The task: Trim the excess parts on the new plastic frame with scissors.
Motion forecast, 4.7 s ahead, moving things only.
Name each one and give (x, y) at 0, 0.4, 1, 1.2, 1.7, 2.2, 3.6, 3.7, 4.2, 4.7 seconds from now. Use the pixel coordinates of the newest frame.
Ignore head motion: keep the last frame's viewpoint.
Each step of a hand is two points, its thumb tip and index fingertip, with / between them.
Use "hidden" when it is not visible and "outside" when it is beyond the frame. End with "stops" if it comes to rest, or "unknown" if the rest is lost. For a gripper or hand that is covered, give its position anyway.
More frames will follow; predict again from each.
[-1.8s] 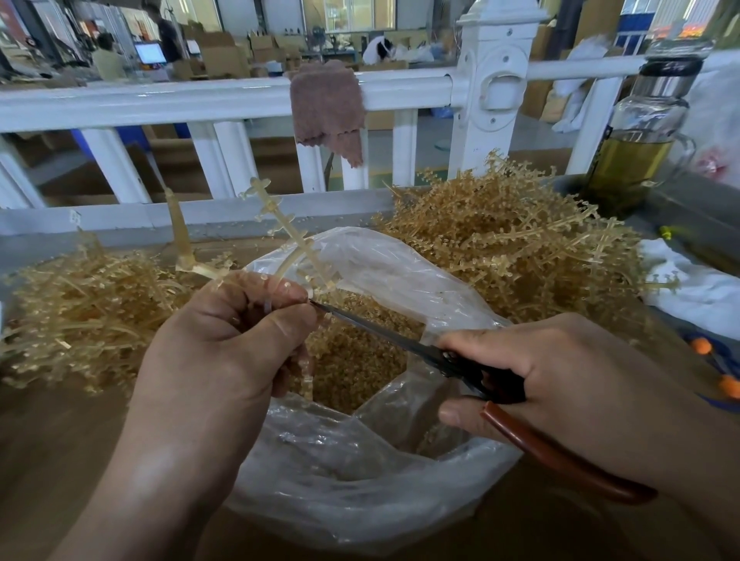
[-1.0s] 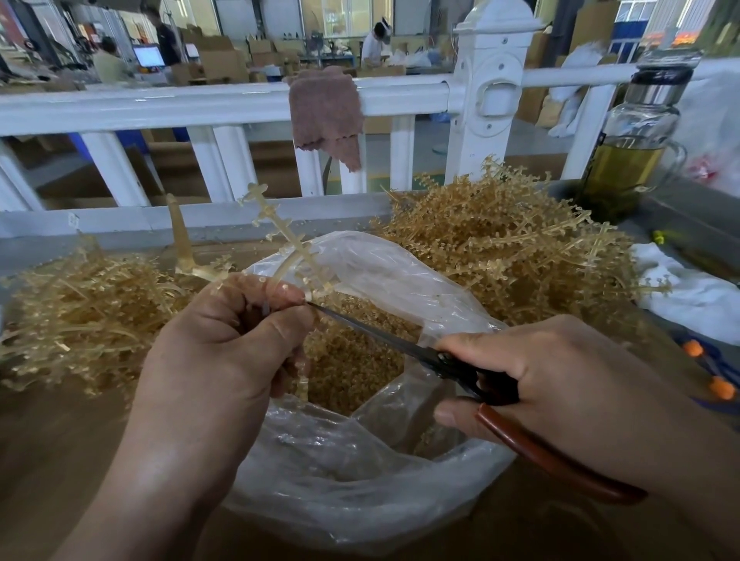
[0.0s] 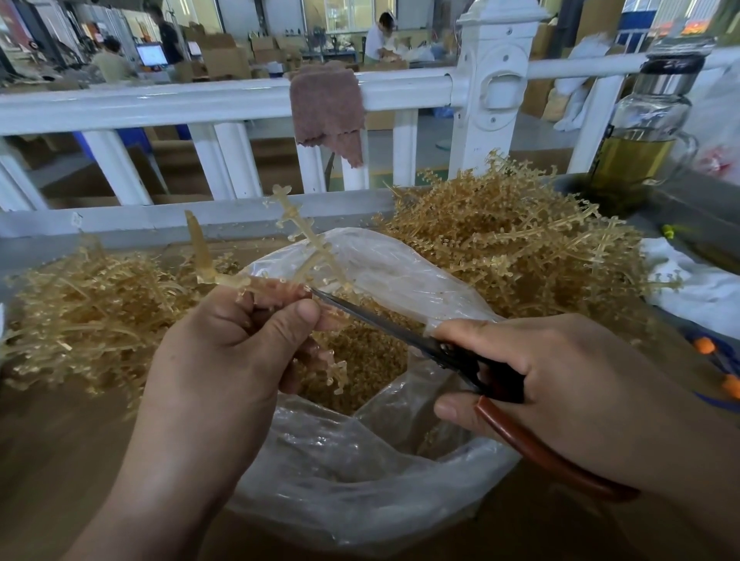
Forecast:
amber branched plastic frame: (301, 275) (302, 279) (312, 290) (312, 291) (310, 290) (316, 293) (326, 296) (326, 295) (331, 297) (326, 301)
left hand: (305, 298)/(326, 314) (305, 298)/(328, 307) (318, 307)/(326, 326) (315, 310)/(326, 327) (297, 295)/(315, 309) (324, 308)/(303, 302) (309, 305)/(313, 307) (309, 305)/(312, 305) (324, 305)/(317, 312) (301, 294)/(298, 319)
right hand: (440, 412)/(424, 344) (438, 420)/(408, 338) (442, 403)/(420, 353) (443, 405)/(422, 353) (434, 404)/(426, 352) (433, 410)/(423, 327) (440, 398)/(414, 347) (441, 397)/(411, 346) (444, 395)/(424, 350) (427, 415)/(419, 343)

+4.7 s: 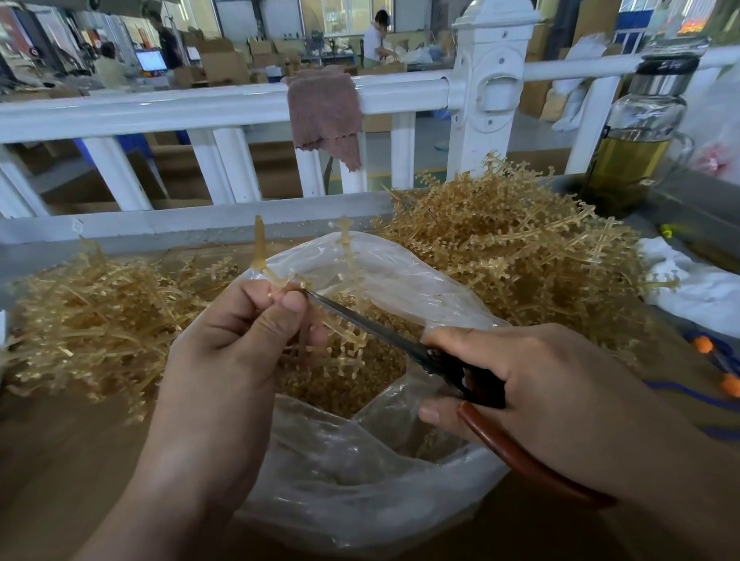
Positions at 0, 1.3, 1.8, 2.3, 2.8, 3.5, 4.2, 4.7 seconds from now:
amber branched plastic frame: (324, 305) (339, 310) (341, 312) (330, 317) (338, 318) (342, 321) stops
left hand: (300, 298)/(296, 324) (313, 301)/(317, 324) (314, 304)/(324, 330) (299, 297)/(315, 320) (304, 301)/(307, 313) (310, 307)/(318, 320) (316, 307)/(321, 323) (310, 305)/(318, 321)
right hand: (424, 417)/(417, 346) (427, 401)/(412, 341) (439, 391)/(411, 343) (424, 403)/(416, 350) (421, 401)/(416, 346) (425, 408)/(423, 349) (430, 400)/(423, 351) (416, 402)/(420, 360)

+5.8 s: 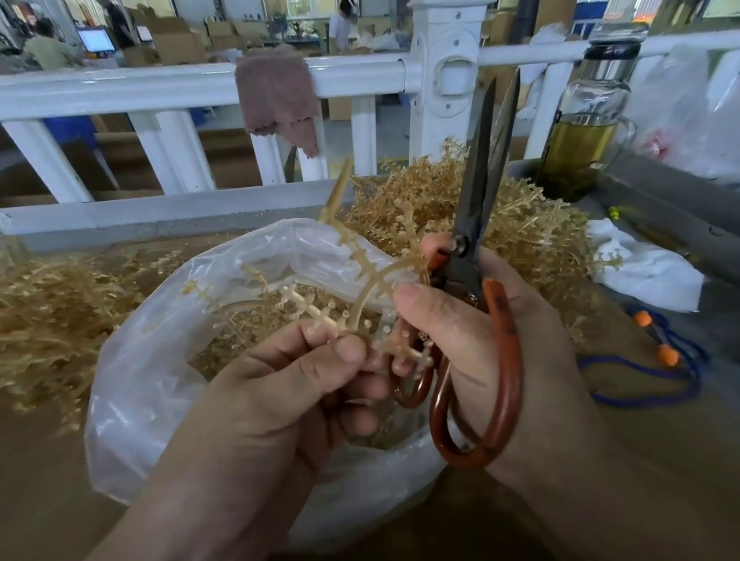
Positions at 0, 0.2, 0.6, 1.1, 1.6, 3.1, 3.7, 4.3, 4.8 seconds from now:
scissors with red-brown handles: (465, 280) (455, 280) (421, 305) (383, 361) (390, 359) stops
amber branched plastic frame: (361, 295) (354, 292) (242, 270) (202, 253) (205, 246) (214, 252) (215, 251) (219, 253) (220, 254)
left hand: (387, 389)/(365, 354) (373, 365)/(343, 355) (237, 292)/(242, 310) (185, 274)/(195, 297) (181, 275)/(189, 293) (186, 279)/(195, 296) stops
right hand: (402, 297)/(417, 246) (393, 294)/(410, 244) (376, 324)/(365, 267) (357, 424)/(344, 337) (356, 419)/(341, 344) (361, 418)/(366, 357) (370, 415)/(359, 315) (365, 421)/(357, 324) (360, 409)/(364, 350)

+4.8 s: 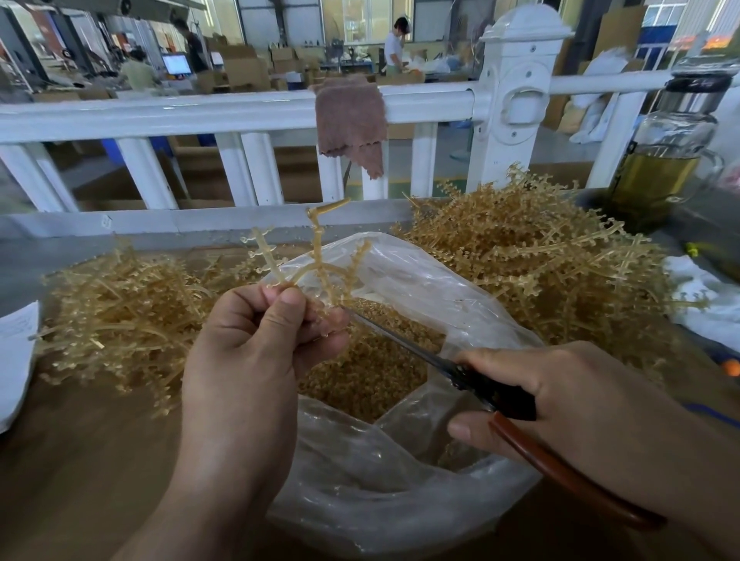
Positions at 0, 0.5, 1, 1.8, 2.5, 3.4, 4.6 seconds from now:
amber branched plastic frame: (314, 268) (327, 271) (333, 272) (328, 268) (340, 272) (344, 273) (350, 275)
left hand: (285, 289)/(294, 304) (295, 292)/(304, 309) (307, 294)/(316, 310) (301, 293)/(308, 313) (315, 294)/(325, 313) (316, 301)/(322, 313) (319, 297)/(335, 319)
right hand: (455, 429)/(441, 371) (459, 431)/(452, 370) (459, 427)/(451, 384) (458, 427)/(445, 363) (454, 424)/(452, 378) (453, 419)/(449, 378) (444, 425)/(443, 363)

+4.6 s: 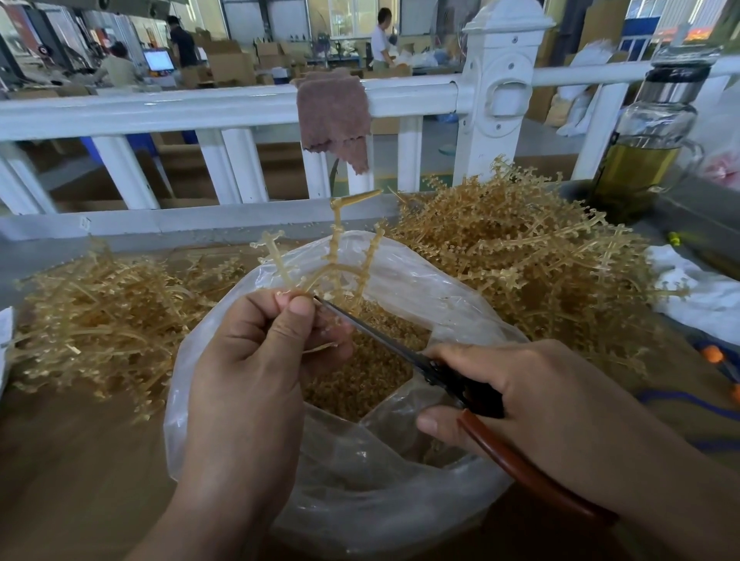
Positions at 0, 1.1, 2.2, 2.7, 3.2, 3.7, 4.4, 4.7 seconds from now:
amber branched plastic frame: (328, 271) (333, 269) (338, 284) (335, 290) (337, 297) stops
left hand: (298, 295)/(313, 316) (307, 298)/(322, 316) (316, 309)/(312, 321) (314, 306)/(307, 314) (314, 308)/(310, 318) (310, 303)/(314, 320) (321, 308)/(324, 319) (320, 311)/(323, 320)
right hand: (424, 421)/(426, 358) (429, 418)/(429, 370) (421, 419)/(419, 343) (437, 423)/(423, 352) (438, 423)/(413, 347) (435, 438)/(404, 341) (433, 404)/(423, 358) (439, 404)/(423, 359)

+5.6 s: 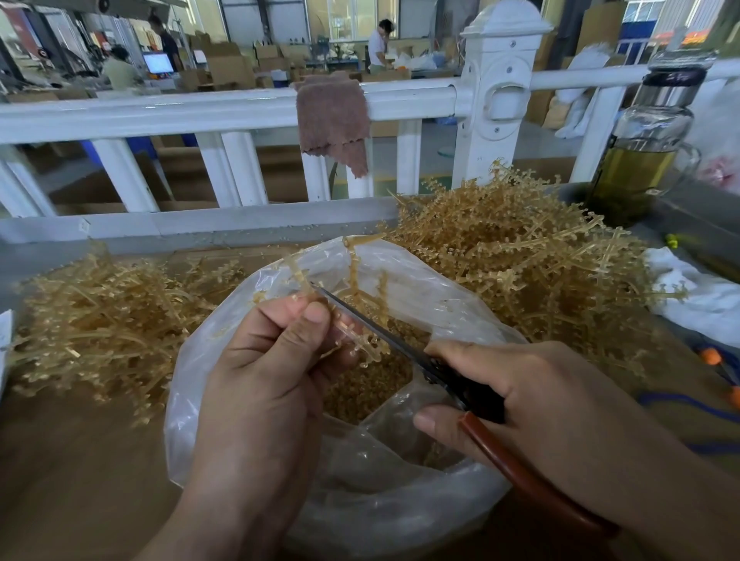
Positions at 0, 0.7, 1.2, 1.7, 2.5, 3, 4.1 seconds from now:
amber branched plastic frame: (347, 298) (349, 297) (344, 310) (354, 307) (349, 328) (343, 344) (346, 334)
left hand: (323, 314)/(321, 322) (326, 318)/(323, 326) (306, 298)/(317, 332) (304, 303)/(322, 324) (311, 290)/(329, 322) (315, 307)/(317, 311) (304, 303)/(311, 315)
right hand: (421, 418)/(413, 363) (423, 408)/(419, 356) (438, 415)/(432, 384) (425, 422)/(428, 389) (424, 414)/(427, 386) (422, 412)/(422, 373) (419, 424)/(411, 370)

